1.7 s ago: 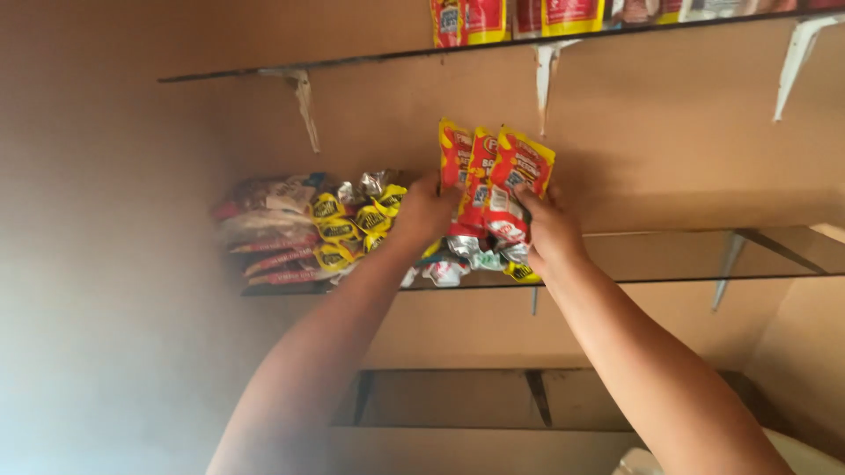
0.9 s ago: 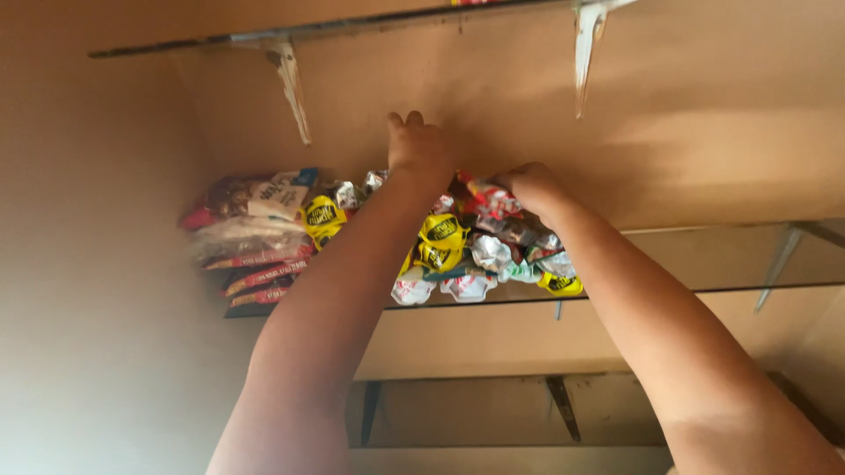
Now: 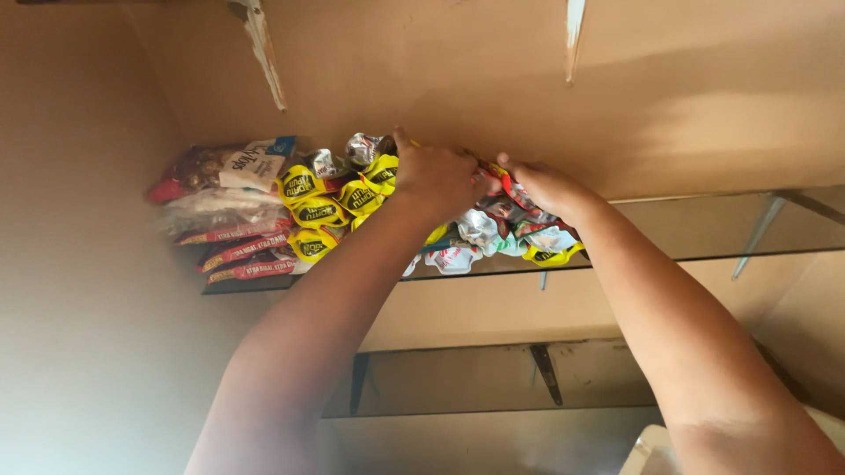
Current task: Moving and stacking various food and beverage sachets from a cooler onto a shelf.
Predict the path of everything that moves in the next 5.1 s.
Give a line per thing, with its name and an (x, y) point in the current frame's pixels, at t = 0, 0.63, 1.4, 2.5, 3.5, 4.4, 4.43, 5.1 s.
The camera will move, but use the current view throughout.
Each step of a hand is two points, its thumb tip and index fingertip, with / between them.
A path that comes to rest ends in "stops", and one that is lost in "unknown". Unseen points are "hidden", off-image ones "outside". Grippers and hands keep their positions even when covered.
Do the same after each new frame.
bunch of red and yellow ketchup pouches: (502, 183) (503, 193) hidden hidden hidden hidden hidden (424, 208)
Mang Tomas sauce pouch: hidden (429, 153) (576, 323) hidden hidden (637, 441) (630, 436) (504, 298)
Mang Tomas sauce pouch: hidden (521, 188) (671, 396) hidden hidden outside (688, 474) (569, 329)
Mang Tomas sauce pouch: hidden (449, 201) (630, 378) hidden hidden (650, 448) (643, 443) (529, 323)
left hand: (499, 190)/(465, 170) (487, 196)/(470, 167) (674, 335)/(683, 329) outside/(621, 456) outside/(590, 431) (649, 452)/(641, 440) (642, 447)/(633, 434) (512, 319)/(485, 271)
right hand: (502, 155)/(497, 183) (500, 158)/(490, 171) (697, 306)/(656, 287) outside outside (701, 464)/(673, 449) (692, 459)/(665, 443) (567, 322)/(562, 293)

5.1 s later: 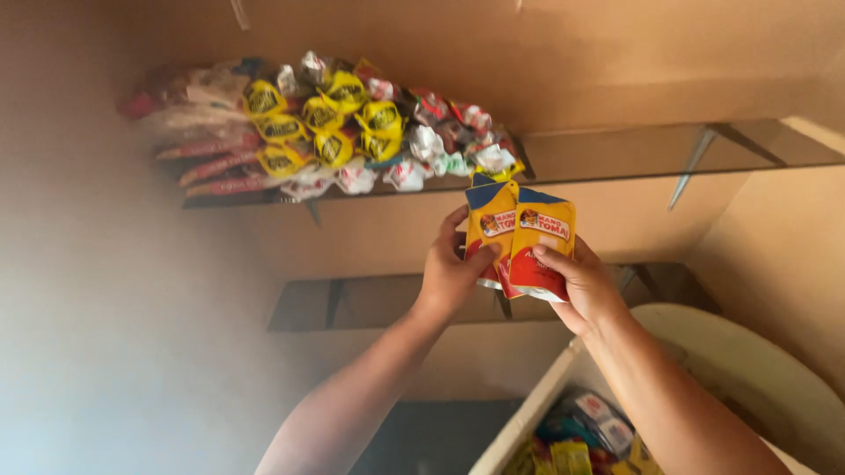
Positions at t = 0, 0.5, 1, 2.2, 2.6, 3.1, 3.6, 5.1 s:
Mang Tomas sauce pouch: (488, 231) (454, 86) (360, 86) hidden (356, 94) stops
Mang Tomas sauce pouch: (541, 244) (506, 117) (416, 88) (449, 62) (481, 127) (464, 134) (459, 129) hidden
Mang Tomas sauce pouch: (510, 251) (485, 97) (390, 101) (428, 118) (439, 127) hidden hidden hidden
left hand: (495, 248)/(472, 210) (455, 94)/(464, 71) (359, 51)/(352, 57) (434, 93)/(427, 44) (416, 121)/(427, 116) (417, 122)/(415, 116) (437, 125)/(439, 104) outside
right hand: (541, 247)/(538, 225) (520, 111)/(516, 97) (420, 82)/(420, 81) (470, 53)/(465, 31) (492, 99)/(483, 95) (457, 85)/(472, 102) (464, 87)/(452, 124) outside

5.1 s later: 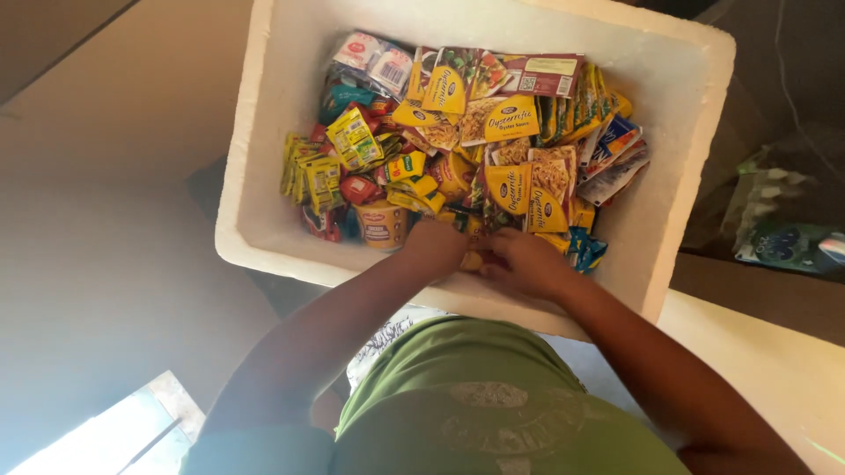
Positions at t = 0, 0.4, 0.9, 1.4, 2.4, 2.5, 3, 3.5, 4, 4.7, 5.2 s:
Mang Tomas sauce pouch: (473, 259) (497, 191) (498, 196) (470, 221) (364, 156) (289, 124) hidden hidden hidden hidden hidden
left hand: (454, 248)/(452, 243) (475, 160)/(478, 150) (482, 230)/(488, 206) (457, 214)/(458, 207) (362, 172)/(323, 136) (293, 131)/(220, 85) unknown
right hand: (484, 274)/(474, 246) (505, 215)/(497, 199) (502, 212)/(500, 193) (485, 253)/(477, 238) (397, 237)/(417, 127) (346, 235)/(325, 132) unknown

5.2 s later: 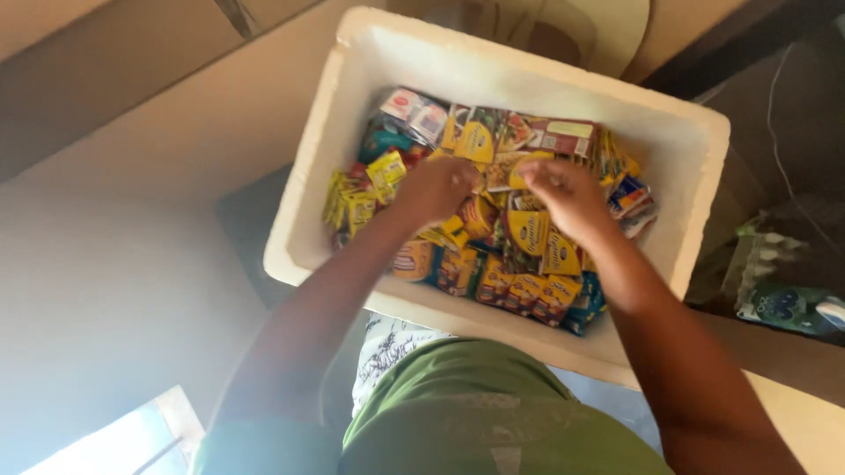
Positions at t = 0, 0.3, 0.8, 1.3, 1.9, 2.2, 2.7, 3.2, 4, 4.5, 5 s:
yellow Chuckie drink carton: (457, 269) (457, 269) (457, 269) (471, 234) (472, 243) (472, 235) (479, 168) outside outside outside hidden
yellow Chuckie drink carton: (495, 282) (495, 282) hidden hidden hidden (500, 248) (538, 166) outside outside outside hidden
left hand: (468, 179)/(471, 181) (460, 227)/(453, 224) (440, 236)/(447, 222) (458, 228)/(474, 215) (454, 252)/(464, 234) (464, 249)/(469, 219) (479, 188)/(469, 132) outside outside outside outside
right hand: (525, 178)/(520, 172) (522, 239)/(524, 208) (494, 248)/(483, 223) (504, 247)/(490, 228) (508, 250)/(497, 226) (511, 259)/(496, 234) (521, 183)/(512, 133) outside outside outside outside

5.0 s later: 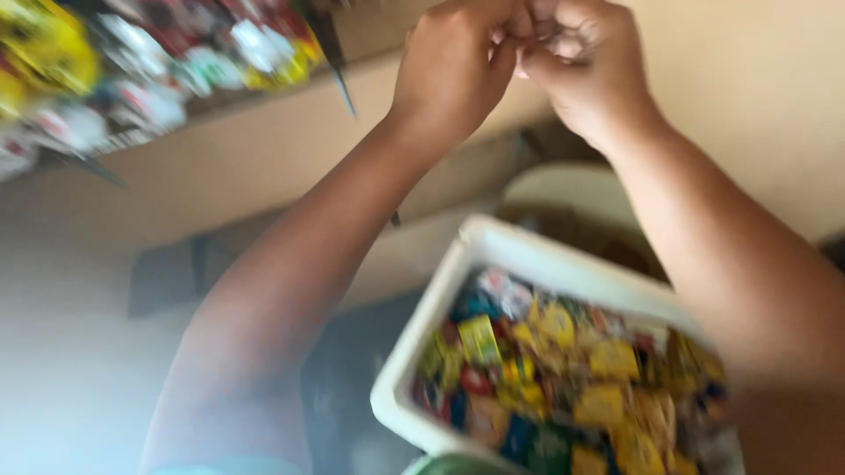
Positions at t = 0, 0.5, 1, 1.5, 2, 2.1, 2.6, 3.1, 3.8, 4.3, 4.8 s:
yellow Chuckie drink carton: (578, 399) (578, 399) (549, 399) (548, 400) (546, 378) (544, 358) (513, 299) (391, 106) (338, 54) (334, 36) (318, 24)
yellow Chuckie drink carton: (619, 420) (619, 420) (576, 403) (573, 409) (579, 398) (579, 388) (566, 317) (452, 82) (366, 27) (352, 4) outside
left hand: (513, 38)/(521, 34) (541, 334)/(543, 330) (533, 406)/(543, 382) (528, 402)/(536, 386) (539, 394)/(541, 363) (542, 377)/(540, 339) (509, 295)/(497, 251) (398, 101)/(386, 53) (333, 31)/(333, 16) (335, 37)/outside (356, 30)/outside
right hand: (519, 49)/(514, 35) (574, 344)/(568, 331) (575, 420)/(571, 377) (575, 433)/(573, 403) (574, 402)/(575, 372) (573, 393)/(574, 364) (560, 291)/(541, 256) (465, 70)/(440, 30) (383, 23)/outside (368, 33)/outside (387, 39)/outside

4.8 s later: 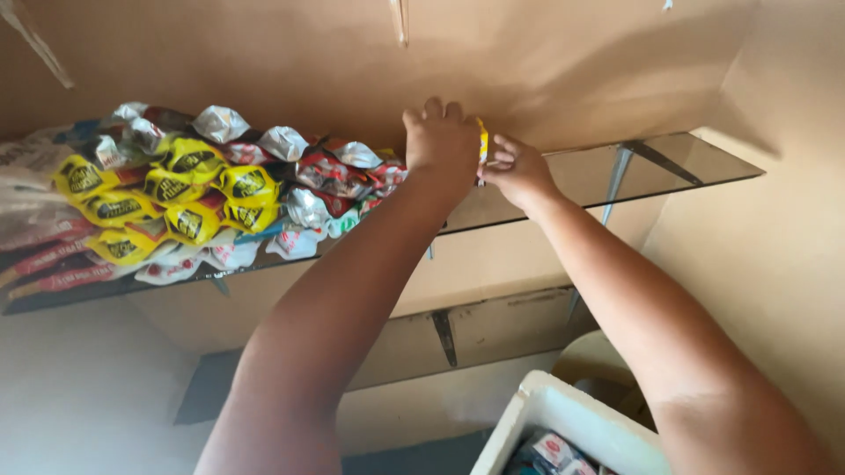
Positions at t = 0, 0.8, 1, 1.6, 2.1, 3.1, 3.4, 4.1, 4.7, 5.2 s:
yellow Chuckie drink carton: (444, 166) (432, 152) (432, 152) (432, 152) (432, 152) (432, 152) (432, 152) (432, 152) (432, 152) hidden
yellow Chuckie drink carton: (481, 149) (460, 182) (460, 182) (460, 182) (460, 182) (460, 182) (460, 182) (460, 182) (460, 182) hidden
yellow Chuckie drink carton: hidden hidden hidden hidden hidden outside outside (624, 458) (506, 292) (451, 178)
yellow Chuckie drink carton: hidden hidden hidden hidden hidden hidden hidden outside (602, 267) (504, 168)
left hand: (466, 169)/(463, 129) (544, 222)/(561, 201) (558, 250)/(578, 224) (603, 354)/(624, 331) (624, 461)/(634, 447) outside outside outside/(615, 434) (531, 310)/(503, 236) (477, 188)/(442, 124)
right hand: (481, 172)/(498, 134) (556, 201)/(545, 187) (570, 228)/(561, 210) (614, 335)/(610, 321) (681, 467)/(675, 452) outside outside outside/(680, 458) (607, 223)/(574, 233) (512, 107)/(501, 143)

